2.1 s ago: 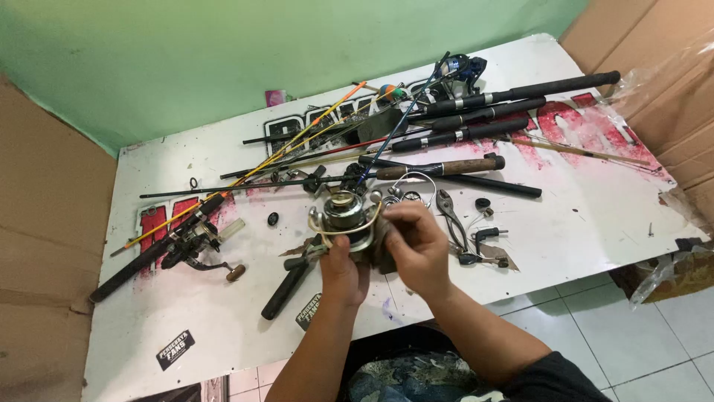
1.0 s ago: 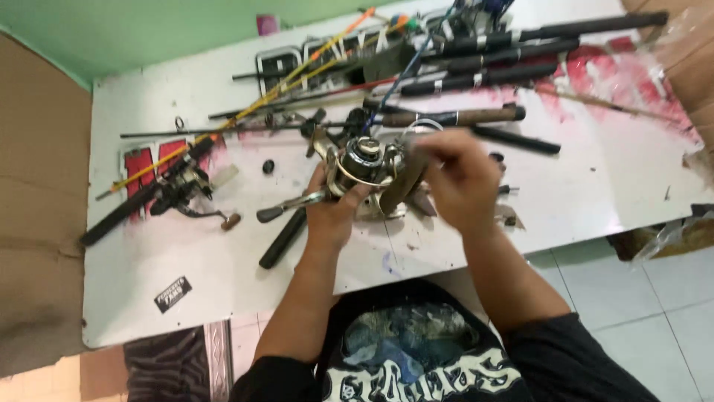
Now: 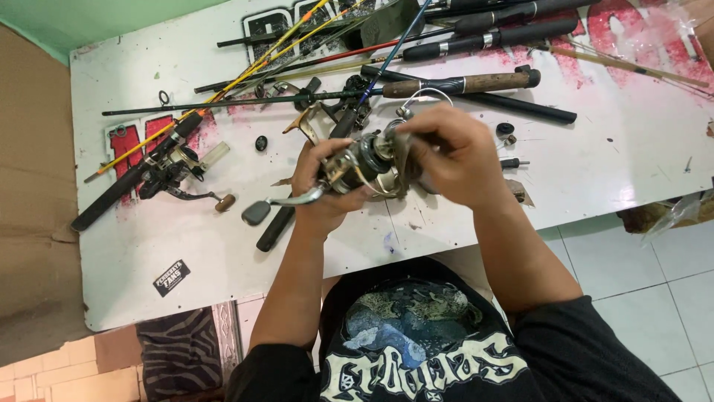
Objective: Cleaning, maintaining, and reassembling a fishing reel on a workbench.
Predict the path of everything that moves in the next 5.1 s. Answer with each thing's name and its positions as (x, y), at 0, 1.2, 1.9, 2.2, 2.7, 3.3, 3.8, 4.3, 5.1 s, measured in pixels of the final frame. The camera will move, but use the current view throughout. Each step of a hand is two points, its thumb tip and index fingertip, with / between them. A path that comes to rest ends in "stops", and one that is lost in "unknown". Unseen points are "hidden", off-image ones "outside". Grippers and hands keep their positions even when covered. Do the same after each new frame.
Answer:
silver spinning reel with gold bail: (355, 168) (357, 177) (344, 160) (343, 158) (348, 161) (348, 159) (348, 145) (350, 153) (328, 152)
grey-brown cleaning cloth: (404, 162) (405, 173) (380, 179) (390, 170) (388, 177) (385, 179) (398, 152) (405, 162) (481, 139)
folded dark sandpaper: (430, 187) (430, 187) hidden hidden hidden hidden hidden hidden (420, 172)
left hand: (377, 188)/(347, 142) (379, 194)/(352, 155) (368, 170)/(336, 136) (360, 181)/(332, 137) (372, 178)/(340, 141) (368, 176)/(338, 141) (362, 167)/(334, 135) (346, 169)/(327, 147) (309, 161)/(306, 147)
right hand: (407, 137)/(399, 128) (415, 149)/(390, 145) (388, 166)/(376, 160) (392, 159)/(382, 154) (391, 166)/(382, 157) (391, 168)/(381, 164) (419, 141)/(409, 124) (409, 152)/(412, 133) (418, 190)/(422, 163)

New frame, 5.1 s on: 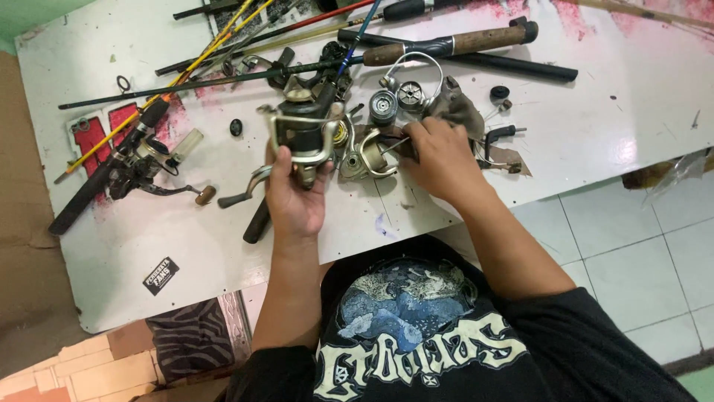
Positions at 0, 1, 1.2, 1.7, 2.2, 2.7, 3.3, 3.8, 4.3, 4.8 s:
silver spinning reel with gold bail: (301, 132) (311, 126) (313, 131) (309, 141) (317, 155) (305, 143) (327, 146) (324, 146) (321, 142) (315, 144)
folded dark sandpaper: (404, 145) (408, 115) (410, 120) (381, 137) (395, 131) (390, 139) (396, 130) (396, 135) (395, 135) (397, 144)
left hand: (280, 144)/(276, 128) (283, 140)/(307, 119) (288, 140)/(314, 121) (306, 161)/(304, 133) (329, 178)/(293, 135) (321, 159)/(285, 124) (343, 174)/(305, 132) (344, 173)/(304, 132) (340, 170)/(302, 126) (323, 170)/(291, 126)
right hand: (405, 163)/(407, 133) (398, 140)/(421, 85) (394, 141)/(412, 93) (386, 137)/(384, 113) (379, 131)/(387, 112) (382, 149)/(381, 133) (377, 139)/(374, 116) (380, 137)/(376, 119) (378, 139)/(369, 125) (374, 157)/(371, 129)

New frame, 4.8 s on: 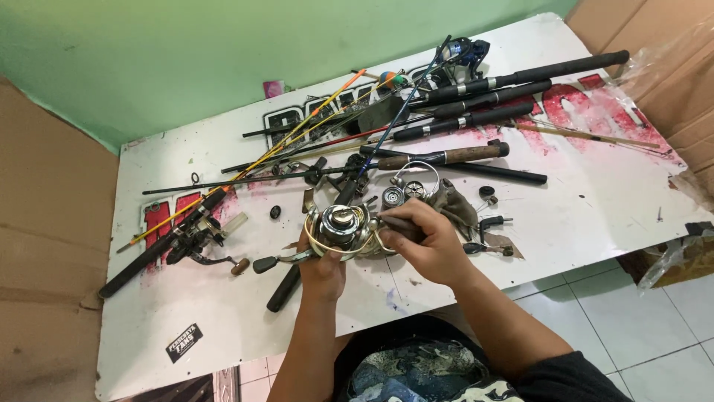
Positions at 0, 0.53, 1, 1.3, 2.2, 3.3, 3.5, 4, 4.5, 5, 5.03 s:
folded dark sandpaper: (402, 227) (399, 232) (404, 211) (405, 214) (420, 202) (384, 227) (391, 215) (383, 222) (385, 225) (402, 203) (401, 203)
left hand: (344, 248)/(322, 215) (342, 235)/(328, 215) (365, 248)/(340, 218) (365, 246)/(338, 218) (362, 242)/(332, 211) (358, 252)/(331, 216) (354, 251)/(329, 214) (373, 250)/(339, 219) (369, 248)/(330, 217) (325, 234)/(322, 213) (327, 235)/(322, 214)
right hand: (385, 235)/(383, 214) (386, 224)/(385, 217) (396, 218)/(389, 206) (393, 220)/(388, 207) (414, 212)/(407, 192) (387, 223)/(385, 218) (396, 211)/(392, 206) (380, 220)/(378, 210) (383, 224)/(379, 214) (398, 208)/(399, 192) (397, 209)/(399, 192)

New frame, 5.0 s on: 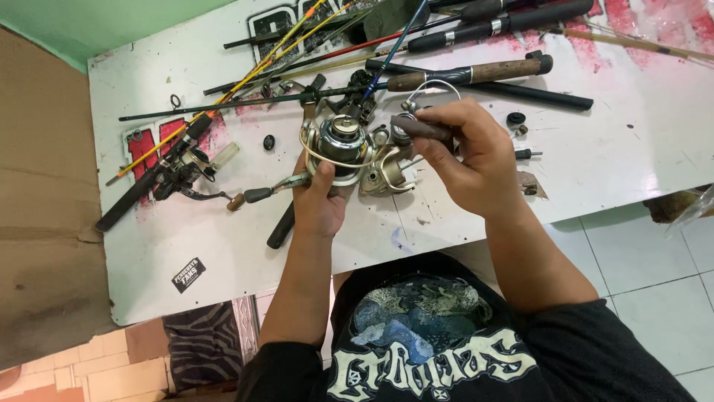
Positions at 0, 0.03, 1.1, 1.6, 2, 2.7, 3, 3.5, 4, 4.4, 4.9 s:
silver spinning reel with gold bail: (338, 147) (338, 147) (349, 156) (370, 175) (373, 173) (370, 175) (367, 171) (379, 177) (380, 175) (365, 161) (362, 161)
folded dark sandpaper: (422, 131) (421, 130) (429, 130) (400, 137) (402, 137) (407, 150) (405, 146) (410, 145) (407, 141) (405, 161) (402, 166)
left hand: (327, 164)/(324, 137) (329, 165)/(324, 138) (330, 163)/(332, 139) (358, 184)/(361, 155) (355, 178)/(361, 156) (355, 181)/(355, 156) (354, 179)/(353, 153) (370, 185)/(367, 158) (375, 185)/(367, 160) (377, 180)/(354, 149) (375, 178)/(351, 150)
right hand: (416, 137)/(419, 115) (415, 138)/(418, 115) (419, 130)/(419, 112) (399, 141)/(393, 125) (399, 151)/(393, 133) (403, 166)/(401, 145) (405, 166)/(399, 146) (410, 159)/(404, 140) (406, 156)/(401, 139) (395, 163)/(391, 146) (392, 166)/(390, 152)

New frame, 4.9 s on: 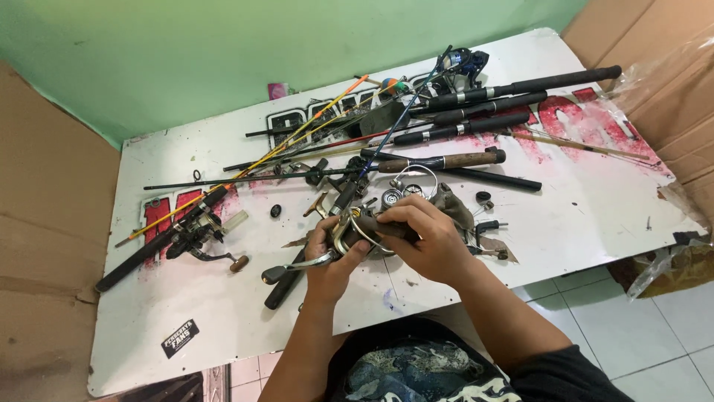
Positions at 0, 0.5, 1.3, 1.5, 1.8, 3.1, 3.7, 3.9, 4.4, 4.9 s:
silver spinning reel with gold bail: (355, 231) (355, 236) (353, 218) (355, 216) (362, 222) (359, 227) (336, 221) (342, 225) (342, 223) (336, 222)
folded dark sandpaper: (389, 229) (388, 231) (396, 229) (402, 215) (409, 201) (398, 195) (400, 194) (374, 212) (372, 218) (405, 197)
left hand: (366, 244)/(346, 223) (367, 247)/(348, 225) (348, 234)/(331, 219) (348, 241)/(333, 218) (337, 249)/(339, 212) (346, 238)/(351, 215) (349, 237)/(322, 216) (363, 238)/(327, 212) (363, 244)/(334, 213) (341, 235)/(326, 217)
right hand: (381, 230)/(380, 218) (383, 230)/(380, 221) (371, 243)/(377, 221) (387, 224)/(390, 208) (402, 199)/(394, 205) (384, 197)/(385, 195) (404, 210)/(408, 185) (374, 223)/(380, 201) (382, 210)/(378, 205) (402, 195)/(399, 187)

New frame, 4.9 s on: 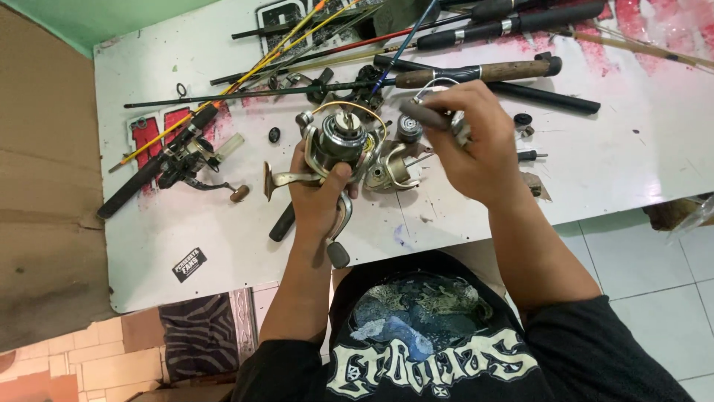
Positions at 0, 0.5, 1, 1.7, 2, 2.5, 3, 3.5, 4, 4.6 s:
silver spinning reel with gold bail: (338, 145) (336, 145) (333, 156) (372, 188) (373, 186) (374, 183) (374, 181) (371, 182) (354, 182) (352, 177)
folded dark sandpaper: (426, 116) (410, 129) (416, 125) (400, 134) (405, 134) (401, 135) (400, 131) (403, 131) (431, 116) (414, 148)
left hand: (344, 163)/(326, 139) (328, 156)/(329, 129) (318, 176)/(325, 135) (379, 220)/(364, 166) (378, 216)/(361, 165) (380, 209)/(362, 161) (380, 209)/(360, 159) (380, 210)/(357, 159) (368, 210)/(348, 157) (359, 206)/(340, 149)
right hand: (422, 112)/(419, 103) (403, 135)/(401, 119) (413, 131)/(407, 118) (395, 144)/(386, 127) (396, 145)/(388, 133) (392, 147)/(383, 134) (391, 143)/(382, 135) (392, 149)/(386, 137) (419, 127)/(409, 110) (391, 166)/(393, 146)

